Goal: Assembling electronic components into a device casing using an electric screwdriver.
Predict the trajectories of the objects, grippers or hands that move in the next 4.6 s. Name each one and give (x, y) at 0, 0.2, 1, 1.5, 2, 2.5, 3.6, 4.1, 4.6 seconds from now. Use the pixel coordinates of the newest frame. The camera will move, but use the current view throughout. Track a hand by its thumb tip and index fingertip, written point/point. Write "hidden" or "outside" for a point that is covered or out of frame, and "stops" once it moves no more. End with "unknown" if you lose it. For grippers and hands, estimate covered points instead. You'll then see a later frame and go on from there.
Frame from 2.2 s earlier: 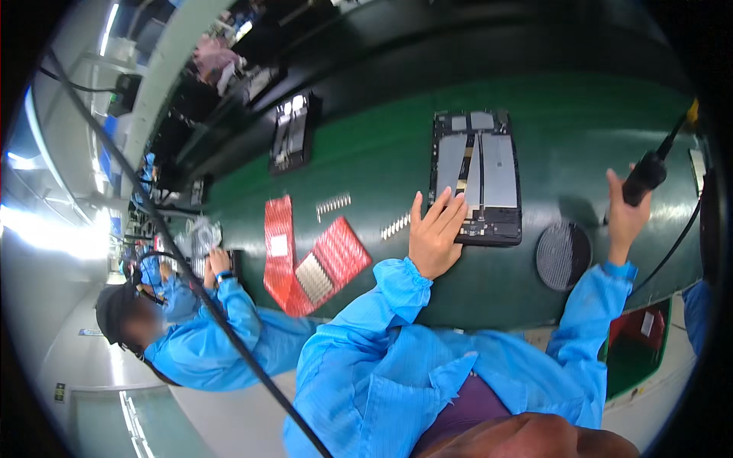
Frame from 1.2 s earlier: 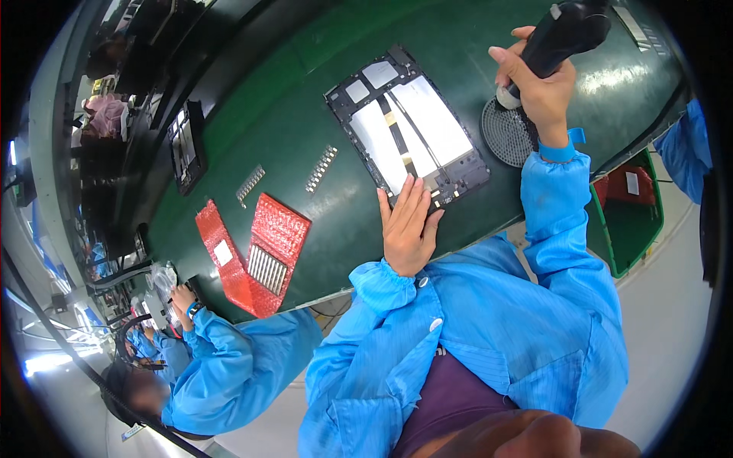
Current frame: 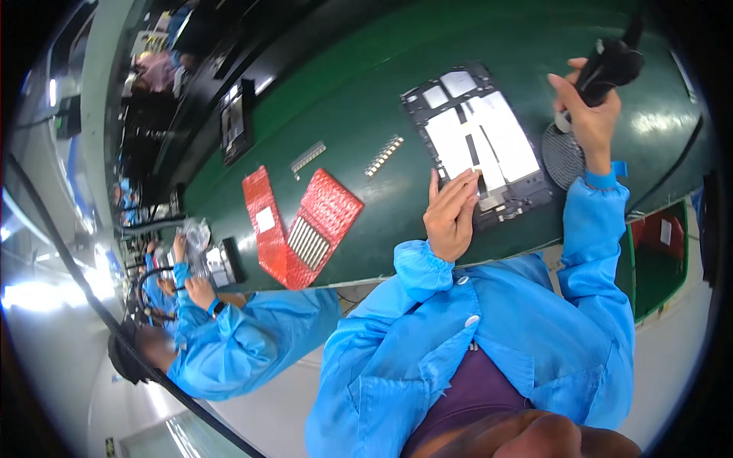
black electric screwdriver: (601, 73) (596, 71) (491, 54) (446, 60) (431, 62) (434, 60) (426, 64) (457, 75) (452, 73)
left hand: (466, 194)/(468, 171) (418, 169)/(414, 157) (429, 132)/(427, 131) (436, 136)/(435, 140) (436, 132)/(435, 131) (434, 133)/(433, 131) (433, 135)/(430, 133) (439, 132)/(438, 136) (442, 127)/(438, 132)
right hand: (554, 77)/(567, 62) (547, 72)/(560, 55) (434, 87)/(441, 52) (398, 98)/(401, 67) (388, 104)/(390, 77) (392, 101)/(392, 72) (385, 107)/(387, 80) (413, 119)/(411, 89) (426, 98)/(426, 73)

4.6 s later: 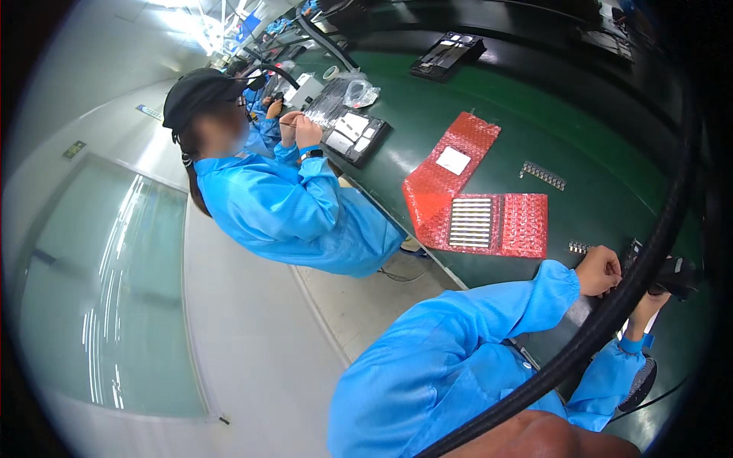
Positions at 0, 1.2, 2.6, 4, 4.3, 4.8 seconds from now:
black electric screwdriver: (662, 273) (678, 287) hidden (691, 306) (684, 262) (682, 256)
strip of small metal brackets: (580, 247) (582, 264) (588, 239) (584, 233) stops
left hand: (616, 278)/(613, 278) (565, 253)/(563, 242) (600, 239)/(595, 236) (603, 261)/(604, 251) (608, 269)/(609, 258) (610, 261)/(608, 258)
right hand: (640, 261)/(655, 251) (682, 305)/(671, 248) unknown

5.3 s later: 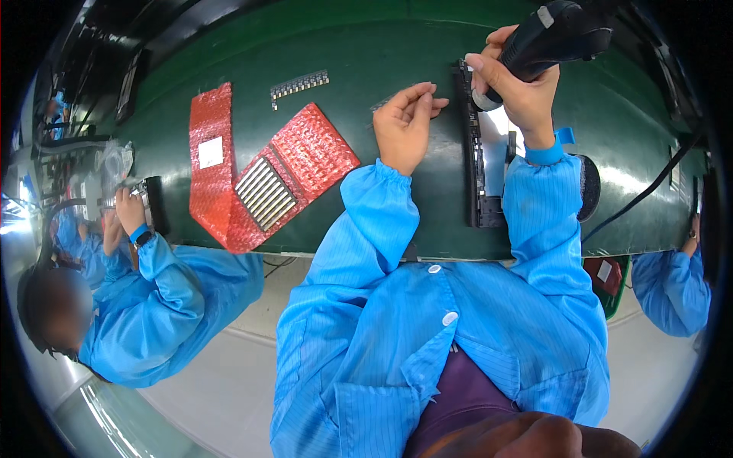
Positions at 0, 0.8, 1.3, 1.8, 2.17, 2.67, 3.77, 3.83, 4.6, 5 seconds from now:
black electric screwdriver: (542, 46) (545, 55) (635, 114) (655, 129) (673, 133) (629, 70) (547, 48) (547, 48) stops
black tablet casing with silver panels: (504, 140) (504, 140) (504, 140) (514, 138) (492, 25) outside stops
left hand: (429, 95)/(431, 85) (428, 101)/(437, 92) (432, 105)/(440, 96) (503, 233)/(517, 209) (480, 84)/(487, 61) (483, 91)/(483, 78) stops
right hand: (473, 61)/(486, 37) (474, 69)/(486, 48) (613, 87)/(620, 69) (667, 106)/(661, 94) (653, 93)/(663, 94) (590, 46)/(600, 54) (510, 42)/(523, 37) stops

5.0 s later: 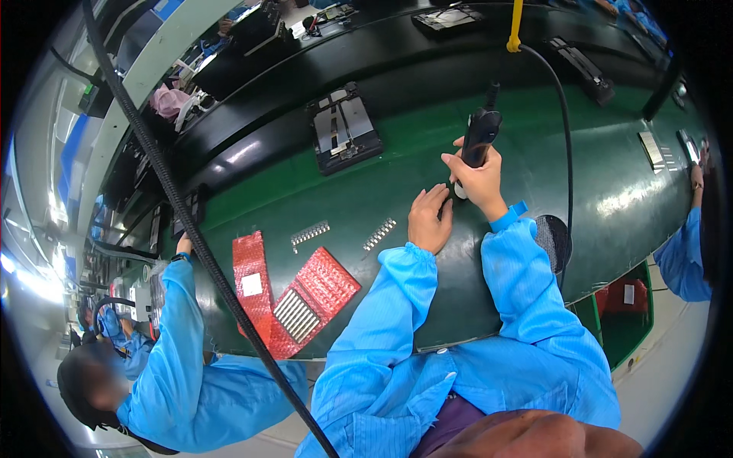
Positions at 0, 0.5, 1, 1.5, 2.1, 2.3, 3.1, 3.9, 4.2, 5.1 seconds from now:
black electric screwdriver: (478, 141) (476, 141) (470, 141) (548, 147) (575, 148) (568, 157) (565, 165) (566, 165) (566, 163) (579, 154)
black tablet casing with silver panels: (582, 68) (582, 68) (582, 68) (582, 68) (582, 68) (582, 68) (562, 69) (536, 60) (530, 55) (466, 135)
left hand: (450, 202)/(447, 190) (449, 202)/(446, 190) (446, 198)/(445, 184) (438, 195)/(442, 182) (454, 183)/(452, 171) (509, 148)/(507, 138) (559, 104)/(550, 88) (513, 83)/(517, 63) (515, 69)/(512, 56) (406, 171)/(419, 145)
right hand: (446, 156)/(457, 144) (444, 156)/(455, 144) (441, 159)/(451, 141) (519, 161)/(541, 153) (566, 161)/(576, 147) (566, 169)/(577, 154) (566, 178)/(576, 154) (566, 179)/(576, 155) (565, 176)/(576, 152) (572, 162)/(581, 152)

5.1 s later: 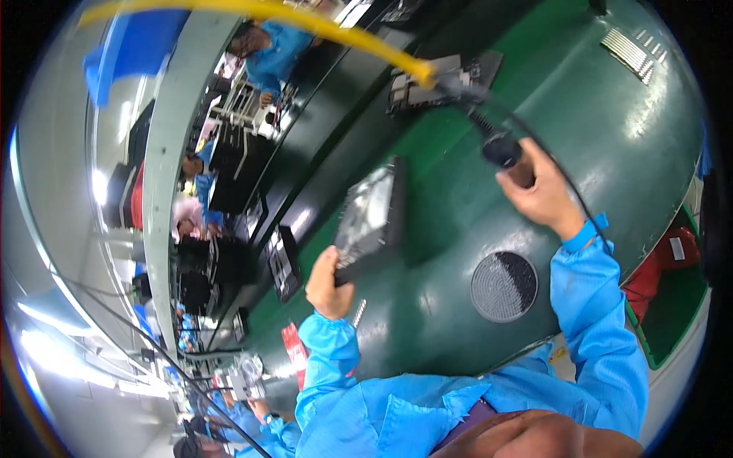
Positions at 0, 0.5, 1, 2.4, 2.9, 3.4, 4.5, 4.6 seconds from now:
black electric screwdriver: (508, 158) (536, 130) (521, 279) (488, 273) (510, 259) (494, 286) (352, 320) (352, 320)
black tablet casing with silver panels: (371, 218) (420, 311) (432, 314) (441, 308) stops
left hand: (343, 268)/(334, 250) (443, 380)/(424, 360) (410, 335)/(390, 312) (400, 334)/(395, 328) (404, 326)/(399, 321) (421, 316)/(420, 311) (402, 303)/(403, 300) (402, 303)/(403, 299)
right hand: (504, 175)/(511, 155) (510, 155)/(514, 134) (482, 286)/(495, 256) (472, 292)/(487, 265) (478, 266)/(479, 236) (468, 283)/(464, 255) (340, 326)/(338, 299) (340, 326)/(336, 300)

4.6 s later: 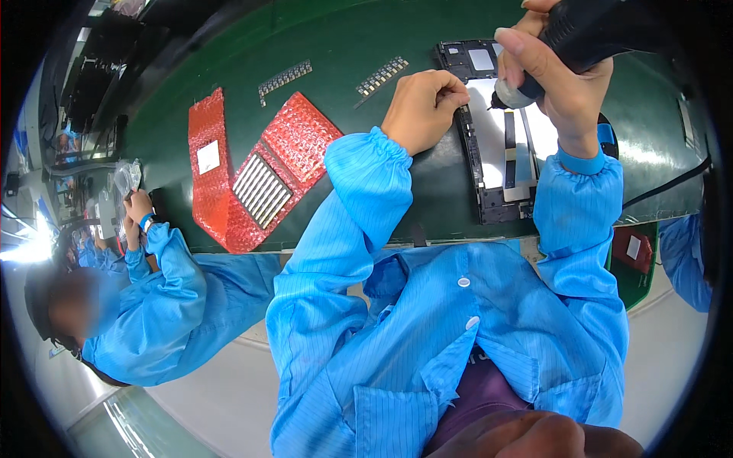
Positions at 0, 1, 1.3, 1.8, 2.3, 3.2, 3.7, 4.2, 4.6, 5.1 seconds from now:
black electric screwdriver: (570, 40) (506, 30) (516, 32) (660, 98) (656, 115) (643, 112) (666, 119) (543, 14) (533, 12) (529, 20)
left hand: (461, 96)/(458, 93) (454, 98)/(453, 96) (455, 99)/(452, 96) (459, 101)/(443, 97) (445, 97)/(431, 94) (434, 121)/(432, 110) (454, 124)/(448, 114) (480, 151)/(482, 112) (484, 152)/(483, 113) (483, 151)/(483, 127)
right hand: (502, 35)/outside (444, 38)/(462, 12) (437, 55)/(456, 27) (628, 76)/(636, 50) (620, 94)/(636, 86) (599, 96)/(616, 85) (632, 95)/(642, 72) (501, 36)/(519, 5) (474, 20)/outside (467, 35)/(489, 8)

